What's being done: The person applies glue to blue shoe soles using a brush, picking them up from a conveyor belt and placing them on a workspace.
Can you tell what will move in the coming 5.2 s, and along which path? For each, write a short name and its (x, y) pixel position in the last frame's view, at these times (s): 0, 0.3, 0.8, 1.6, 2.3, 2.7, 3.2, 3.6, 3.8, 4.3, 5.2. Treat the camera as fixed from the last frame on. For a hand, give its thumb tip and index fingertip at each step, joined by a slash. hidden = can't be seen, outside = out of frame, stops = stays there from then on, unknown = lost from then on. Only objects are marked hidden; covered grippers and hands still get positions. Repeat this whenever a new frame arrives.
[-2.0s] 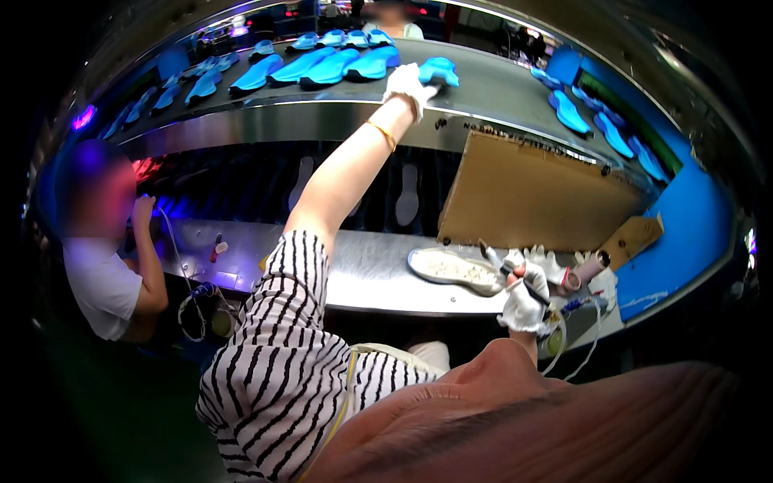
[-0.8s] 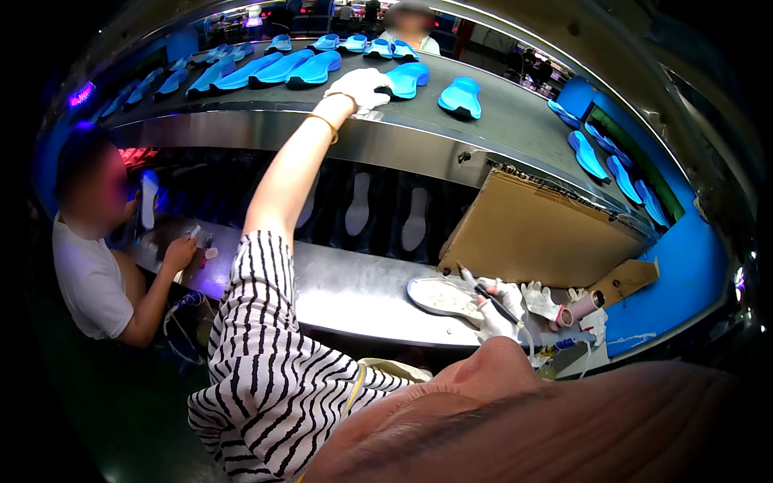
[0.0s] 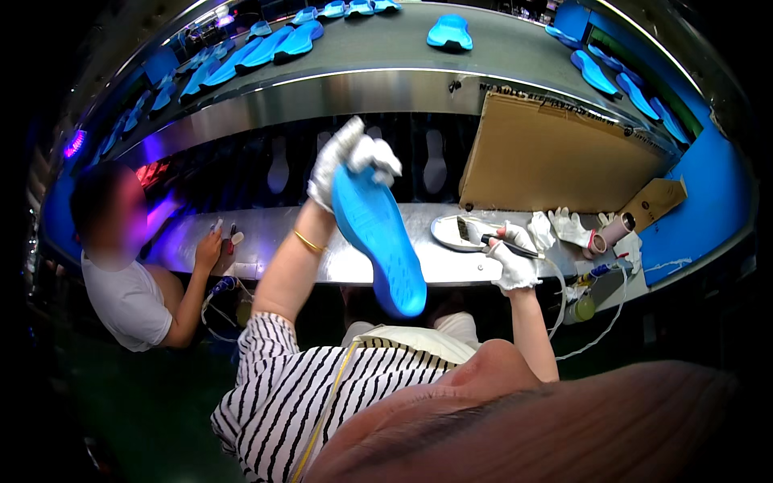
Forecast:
blue shoe sole: (379, 239) (419, 275) (435, 266) (434, 280) (403, 207) (404, 201) (451, 221) (441, 231) (438, 233) (415, 177) (426, 253)
black glue brush with hose: (505, 245) (495, 252) (469, 249) (470, 287) (454, 281) (456, 277) (462, 278) (462, 262) (466, 269) (493, 247) (454, 279)
left hand: (354, 122)/(350, 168) (387, 216)/(439, 226) (401, 219)/(439, 219) (407, 253)/(442, 264) (354, 209)/(428, 192) (352, 204)/(433, 184) (433, 200)/(462, 210) (454, 199)/(458, 212) (452, 201)/(453, 215) (368, 156)/(413, 161) (397, 223)/(436, 226)
right hand: (494, 242)/(500, 234) (480, 250)/(486, 240) (454, 248)/(461, 235) (457, 290)/(460, 281) (442, 279)/(448, 271) (451, 277)/(456, 271) (454, 281)/(453, 274) (455, 269)/(456, 264) (457, 274)/(458, 268) (479, 254)/(486, 243) (442, 277)/(446, 259)

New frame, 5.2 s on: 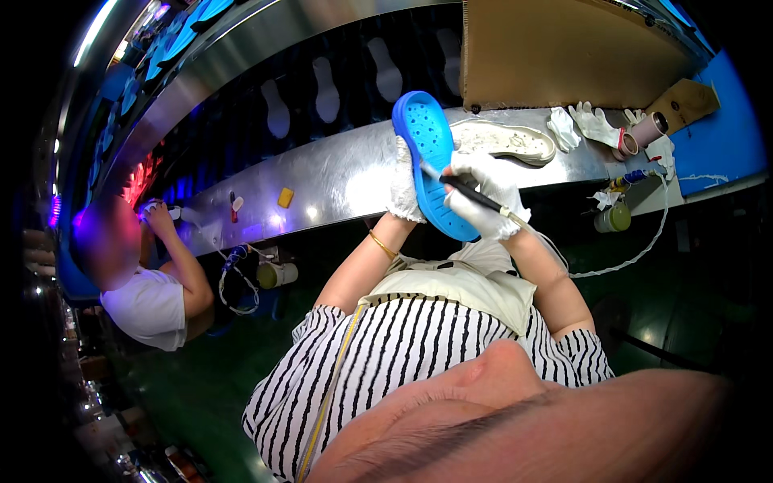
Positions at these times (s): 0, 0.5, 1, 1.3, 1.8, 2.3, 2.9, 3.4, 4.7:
blue shoe sole: (434, 167) (419, 154) (418, 118) (411, 111) (423, 103) (451, 114) (468, 155) (451, 115) (460, 151)
black glue brush with hose: (469, 193) (479, 175) (476, 183) (467, 188) (467, 196) (470, 192) (493, 179) (485, 179) (524, 116)
left hand: (394, 139)/(442, 134) (374, 135)/(429, 125) (385, 129)/(434, 113) (357, 124)/(423, 98) (365, 104)/(428, 94) (404, 92)/(446, 105) (462, 117)/(483, 143) (408, 103)/(458, 110) (412, 137)/(466, 138)
right hand: (455, 193)/(455, 171) (464, 181)/(466, 168) (459, 185)/(464, 180) (453, 191)/(457, 186) (457, 203)/(459, 200) (461, 200)/(463, 192) (485, 190)/(483, 184) (467, 187)/(468, 182) (516, 116)/(522, 107)

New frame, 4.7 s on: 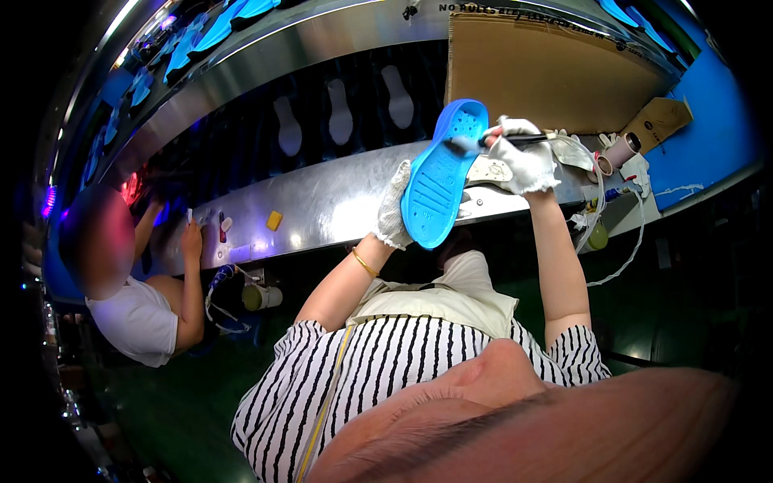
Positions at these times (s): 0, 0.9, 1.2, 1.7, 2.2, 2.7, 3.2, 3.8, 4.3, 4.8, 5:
blue shoe sole: (443, 173) (422, 157) (409, 154) (430, 168) (433, 159) (420, 58) outside stops
blue shoe sole: hidden hidden hidden hidden hidden hidden outside outside outside (283, 245) (357, 269)
black glue brush with hose: (501, 140) (478, 186) (469, 199) (471, 198) (444, 207) (545, 181) (516, 176) (506, 162) (486, 180) (508, 185) (496, 197)
left hand: (400, 160)/(449, 163) (381, 147)/(425, 144) (379, 137)/(419, 140) (417, 149)/(433, 151) (416, 143)/(441, 149) (353, 28)/(430, 31) outside (248, 24)/(239, 13) outside (228, 90)/(266, 124) (326, 163)/(369, 176)
right hand: (493, 141)/(499, 132) (470, 200)/(471, 193) (463, 205)/(464, 196) (459, 198)/(457, 193) (467, 177)/(450, 186) (567, 173)/(548, 169) (532, 173)/(518, 169) (510, 159)/(504, 156) (474, 184)/(480, 173) (499, 186)/(503, 176) (487, 197)/(490, 188)

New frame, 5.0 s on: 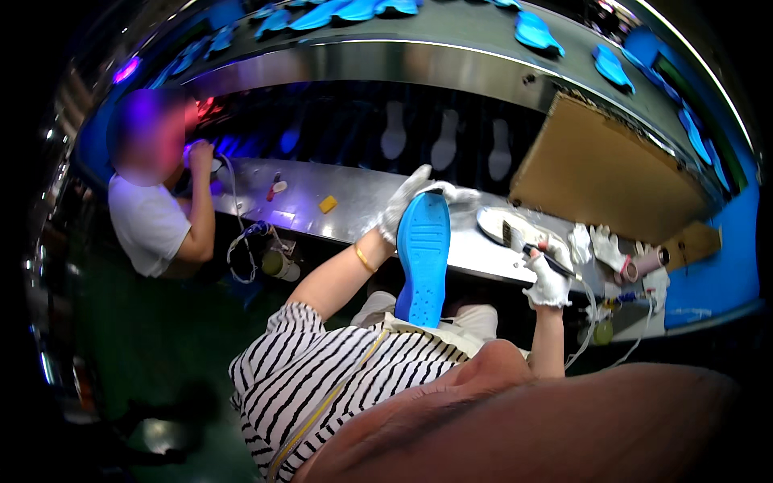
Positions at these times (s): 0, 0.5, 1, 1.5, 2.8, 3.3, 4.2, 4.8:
blue shoe sole: (423, 258) (469, 255) (468, 249) (475, 258) (511, 194) (498, 203) (462, 213) (490, 231)
black glue brush with hose: (541, 256) (512, 230) (492, 253) (504, 279) (508, 264) (508, 252) (526, 245) (513, 247)
left hand: (423, 165)/(455, 192) (437, 203)/(484, 212) (441, 198)/(475, 209) (448, 225)/(482, 247) (476, 180)/(510, 196) (503, 179)/(505, 199) (446, 180)/(480, 197) (464, 193)/(499, 210)
right hand: (534, 253)/(539, 247) (499, 228)/(506, 218) (481, 252)/(489, 237) (491, 279)/(497, 273) (500, 269)/(499, 263) (497, 262)/(502, 254) (518, 245)/(526, 238) (500, 248)/(508, 233)

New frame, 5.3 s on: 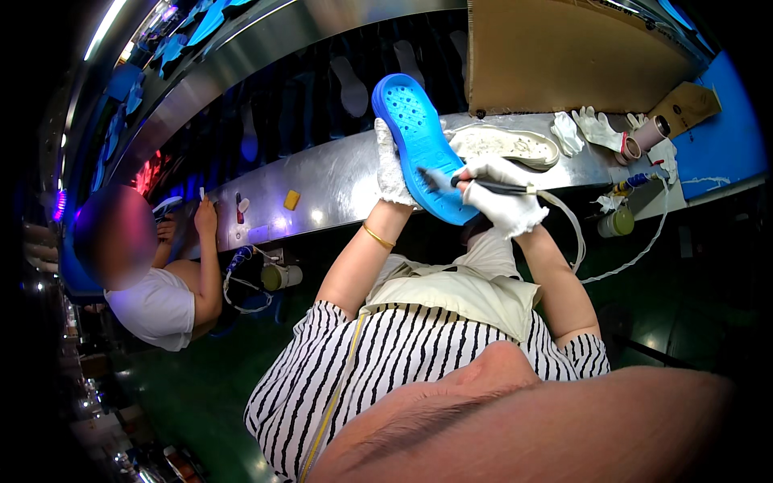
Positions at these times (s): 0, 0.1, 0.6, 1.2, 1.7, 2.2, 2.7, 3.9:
blue shoe sole: (422, 150) (428, 148) (420, 109) (421, 98) (438, 102) (472, 133) (470, 141) (450, 136)
black glue brush with hose: (481, 185) (488, 171) (480, 180) (480, 178) (484, 188) (474, 185) (500, 172) (493, 170)
left hand: (370, 123)/(429, 112) (369, 133)/(435, 117) (368, 129)/(428, 104) (367, 109)/(433, 92) (384, 97)/(442, 98) (442, 102)/(465, 124) (451, 103)/(475, 134) (407, 129)/(452, 126)
right hand: (464, 190)/(464, 179) (475, 175)/(475, 165) (464, 188)/(467, 177) (469, 189)/(468, 182) (475, 198)/(476, 185) (471, 197)/(467, 186) (494, 183)/(492, 175) (480, 174)/(479, 168)

